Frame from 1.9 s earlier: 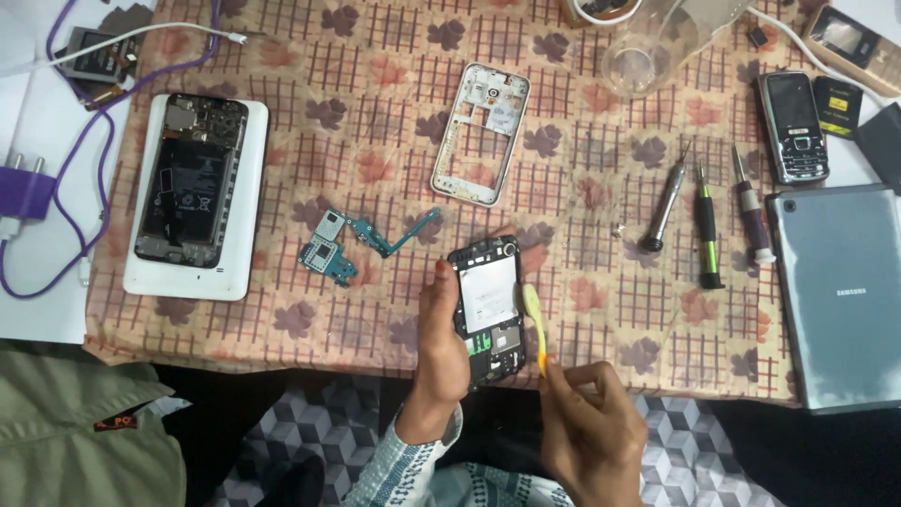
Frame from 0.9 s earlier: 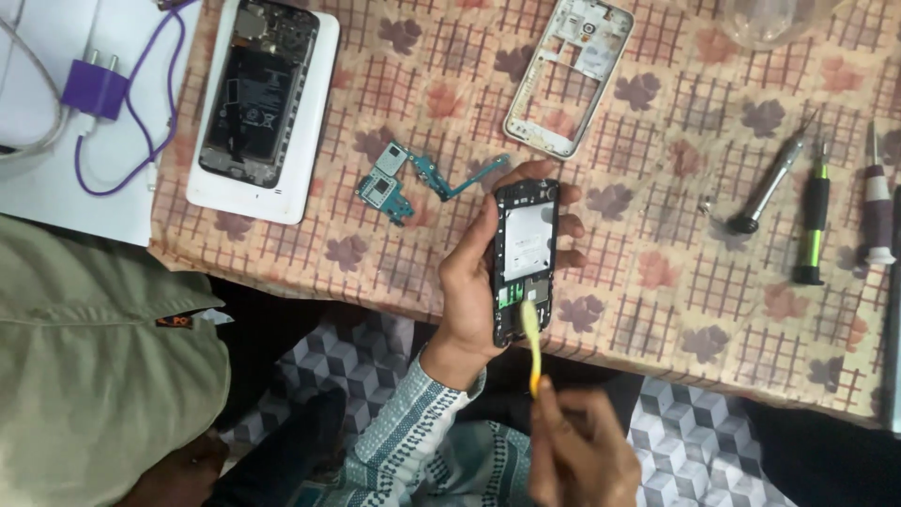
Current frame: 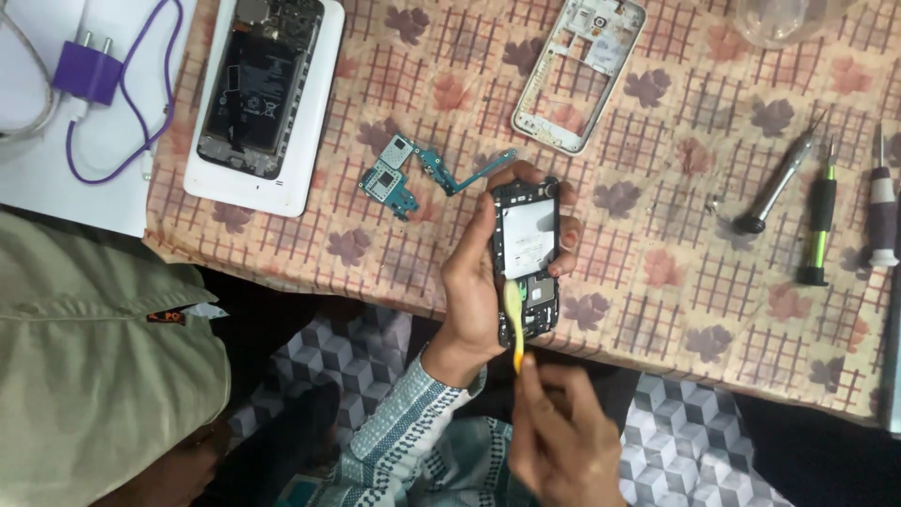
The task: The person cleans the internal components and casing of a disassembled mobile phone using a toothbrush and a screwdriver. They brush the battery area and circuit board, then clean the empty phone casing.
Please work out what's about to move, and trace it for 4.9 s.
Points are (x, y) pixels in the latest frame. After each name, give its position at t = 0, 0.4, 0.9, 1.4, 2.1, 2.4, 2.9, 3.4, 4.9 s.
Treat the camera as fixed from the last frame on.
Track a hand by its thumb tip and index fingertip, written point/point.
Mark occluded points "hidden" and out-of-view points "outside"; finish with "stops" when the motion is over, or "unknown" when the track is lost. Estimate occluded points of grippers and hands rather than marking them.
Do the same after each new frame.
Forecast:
black disassembled phone chassis: (527, 262) (528, 255) (534, 257) (545, 260) (541, 256) (537, 248) (532, 244) (512, 254) outside
yellow and orange toothbrush: (518, 361) (535, 357) (570, 340) (561, 352) (560, 368) (769, 370) (536, 375) (630, 393) (587, 87)
left hand: (481, 191)/(538, 187) (480, 197)/(539, 188) (476, 195)/(541, 177) (496, 203)/(563, 186) (480, 198)/(543, 174) (473, 193)/(530, 173) (465, 195)/(528, 156) (448, 194)/(514, 150) outside
right hand: (529, 378)/(528, 350) (541, 386)/(537, 368) (554, 378)/(553, 352) (561, 382)/(563, 358) (577, 396)/(579, 370) (757, 418)/(746, 382) (561, 391)/(558, 380) (618, 391)/(614, 378) (619, 100)/(616, 135)

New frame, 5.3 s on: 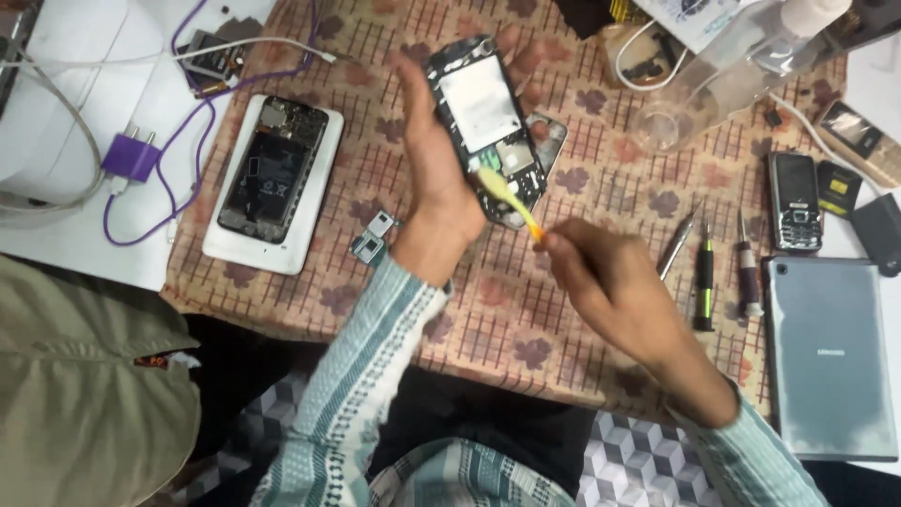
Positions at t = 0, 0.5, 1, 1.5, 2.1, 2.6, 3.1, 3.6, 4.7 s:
black disassembled phone chassis: (486, 127) (489, 181) (488, 181) (487, 191) (488, 204) (474, 208) (472, 205) (479, 208) (471, 203)
yellow and orange toothbrush: (535, 230) (533, 284) (539, 275) (541, 291) (536, 301) (552, 304) (567, 298) (566, 288) (578, 278)
left hand: (395, 55)/(514, 32) (404, 137)/(501, 120) (398, 141)/(502, 133) (401, 138)/(504, 138) (400, 154)/(500, 148) (381, 174)/(476, 148) (381, 172)/(471, 150) (387, 179)/(488, 156) (389, 173)/(482, 155)
right hand: (555, 234)/(544, 249) (556, 299)/(544, 281) (557, 293)/(550, 280) (550, 298)/(540, 285) (562, 309)/(553, 293) (568, 306)/(561, 291) (585, 306)/(574, 294) (581, 305)/(573, 289) (591, 294)/(588, 279)

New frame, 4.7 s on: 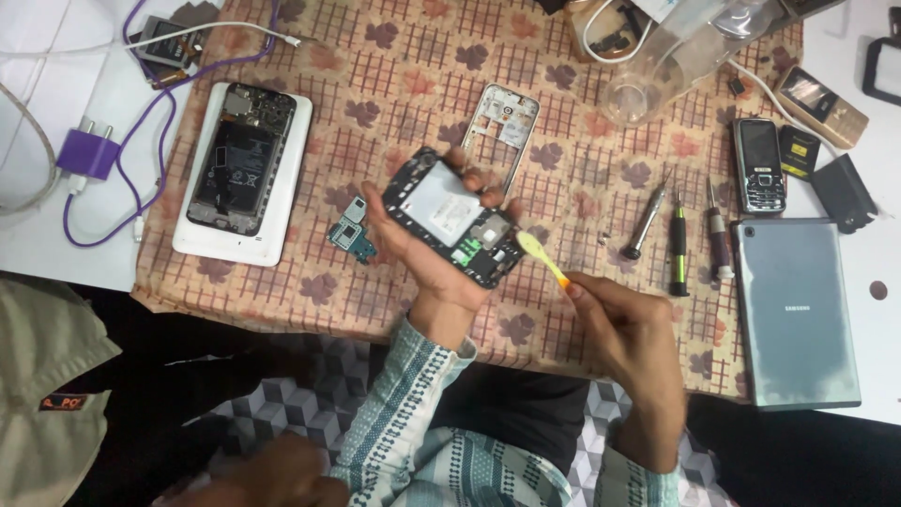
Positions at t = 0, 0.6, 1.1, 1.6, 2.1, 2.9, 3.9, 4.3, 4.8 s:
black disassembled phone chassis: (453, 217) (463, 219) (456, 182) (442, 101) (442, 107) (471, 224) (471, 243) stops
yellow and orange toothbrush: (565, 282) (548, 255) (531, 200) (545, 194) (539, 202) (561, 283) (527, 244) (498, 259) (498, 247)
left hand: (367, 192)/(460, 168) (378, 183)/(475, 162) (349, 127)/(454, 102) (367, 36)/(471, 49) (369, 42)/(475, 54) (385, 192)/(481, 156) (418, 194)/(486, 186) (429, 194)/(489, 182) (426, 196)/(484, 182)
right hand: (579, 298)/(574, 282) (558, 261)/(552, 247) (543, 212)/(540, 228) (556, 199)/(562, 230) (556, 207)/(556, 228) (574, 292)/(563, 277) (531, 241)/(533, 236) (525, 232)/(535, 231) (524, 225)/(529, 226)

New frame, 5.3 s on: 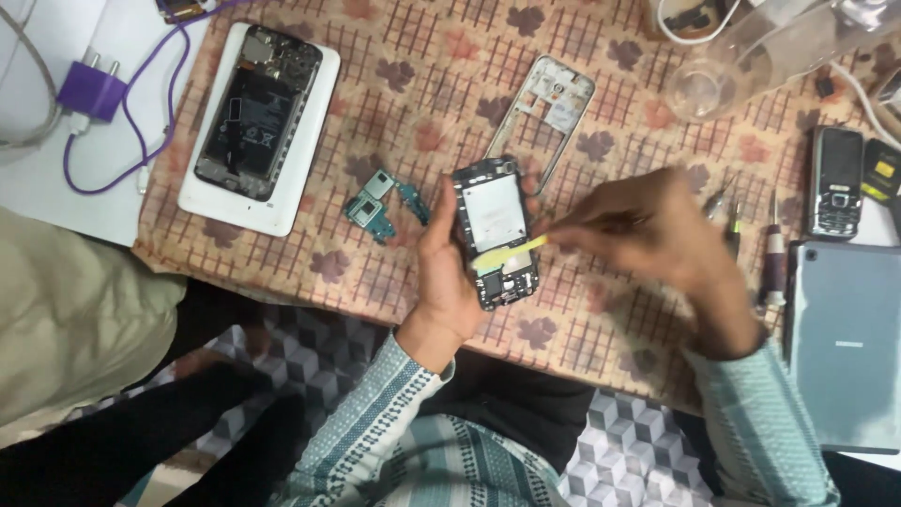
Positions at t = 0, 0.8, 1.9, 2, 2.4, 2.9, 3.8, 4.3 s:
yellow and orange toothbrush: (542, 241) (545, 241) (534, 264) (557, 246) (529, 255) (548, 244) (549, 249) (548, 261)
right hand: (573, 229)/(577, 224) (566, 240)/(569, 237) (566, 242)/(572, 237) (567, 242)/(571, 234) (558, 240)/(564, 233) (563, 246)/(567, 241) (563, 249)/(567, 243) (561, 254)/(567, 249)

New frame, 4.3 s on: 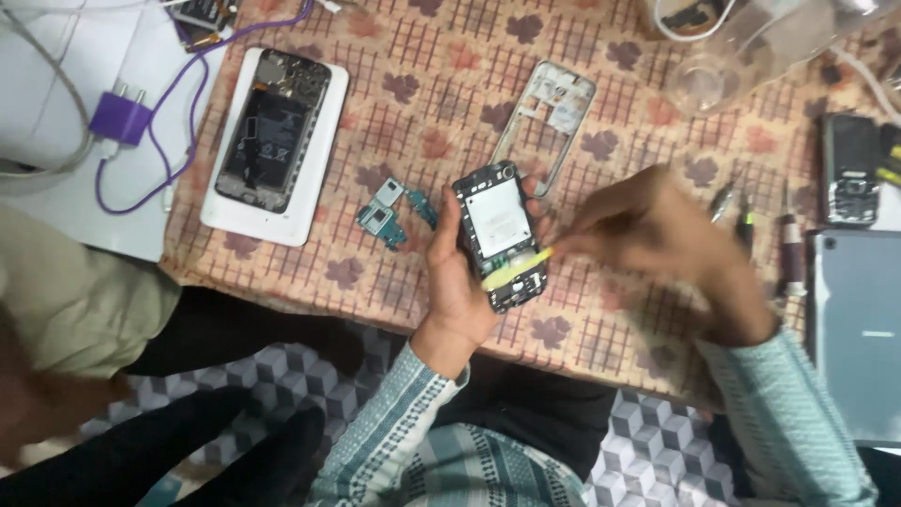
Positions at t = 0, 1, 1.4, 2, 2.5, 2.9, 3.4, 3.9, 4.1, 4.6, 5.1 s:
black disassembled phone chassis: (501, 235) (494, 229) (484, 231) (486, 233) (486, 236) (486, 239) (491, 237) (503, 253) (502, 254) (498, 262) (486, 273)
yellow and orange toothbrush: (548, 253) (555, 250) (539, 268) (560, 272) (590, 237) (558, 265) (583, 247) (667, 226) (703, 211) (627, 223) (598, 241)
left hand: (438, 188)/(508, 169) (426, 189)/(496, 171) (424, 184)/(496, 167) (418, 189)/(470, 153) (420, 192)/(474, 156) (419, 191)/(473, 155) (425, 190)/(480, 159) (446, 200)/(502, 173) (446, 198)/(503, 173) (443, 202)/(500, 181) (430, 213)/(481, 193)
right hand: (560, 246)/(566, 242) (559, 253)/(562, 253) (553, 255)/(560, 257) (588, 262)/(585, 257) (589, 245)/(590, 237) (585, 247)/(589, 240) (594, 248)/(607, 242) (694, 203)/(684, 217) (722, 217)/(697, 215) (617, 241)/(660, 219) (587, 263)/(648, 240)

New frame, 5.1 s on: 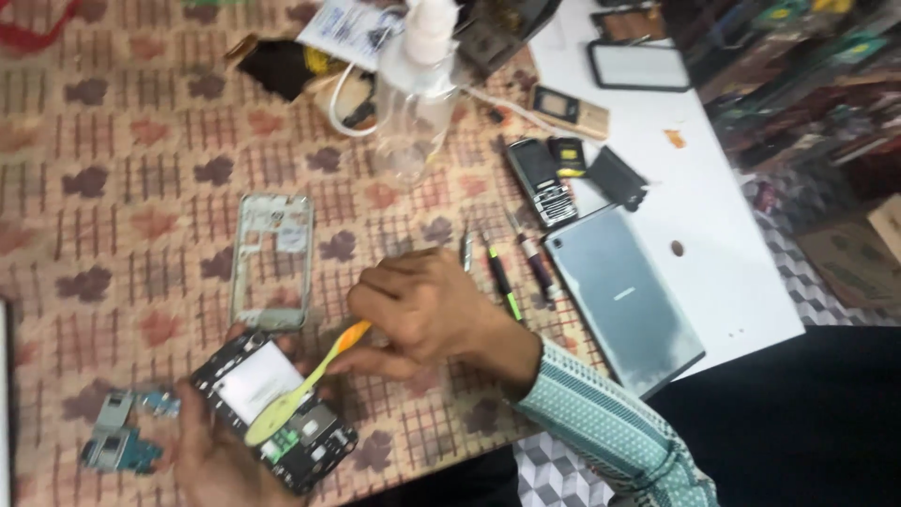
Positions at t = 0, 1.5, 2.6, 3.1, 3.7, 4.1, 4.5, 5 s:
black disassembled phone chassis: (275, 411) (308, 401) (316, 405) (315, 405) (309, 407) (309, 406) (300, 404) (300, 404)
yellow and orange toothbrush: (342, 344) (407, 405) (414, 385) (451, 476) (385, 506) (389, 504) (389, 484) (385, 503)
left hand: (171, 388)/(239, 333) (235, 371)/(310, 321) (243, 374)/(317, 325) (236, 376)/(310, 325) (229, 381)/(305, 329) (229, 383)/(301, 329) (213, 387)/(287, 331) (213, 388)/(289, 335)
right hand: (338, 370)/(388, 320) (417, 403)/(409, 391) (424, 382)/(428, 373) (404, 461)/(430, 448) (348, 501)/(339, 430) (346, 498)/(340, 434) (344, 481)/(346, 415) (349, 494)/(347, 439)

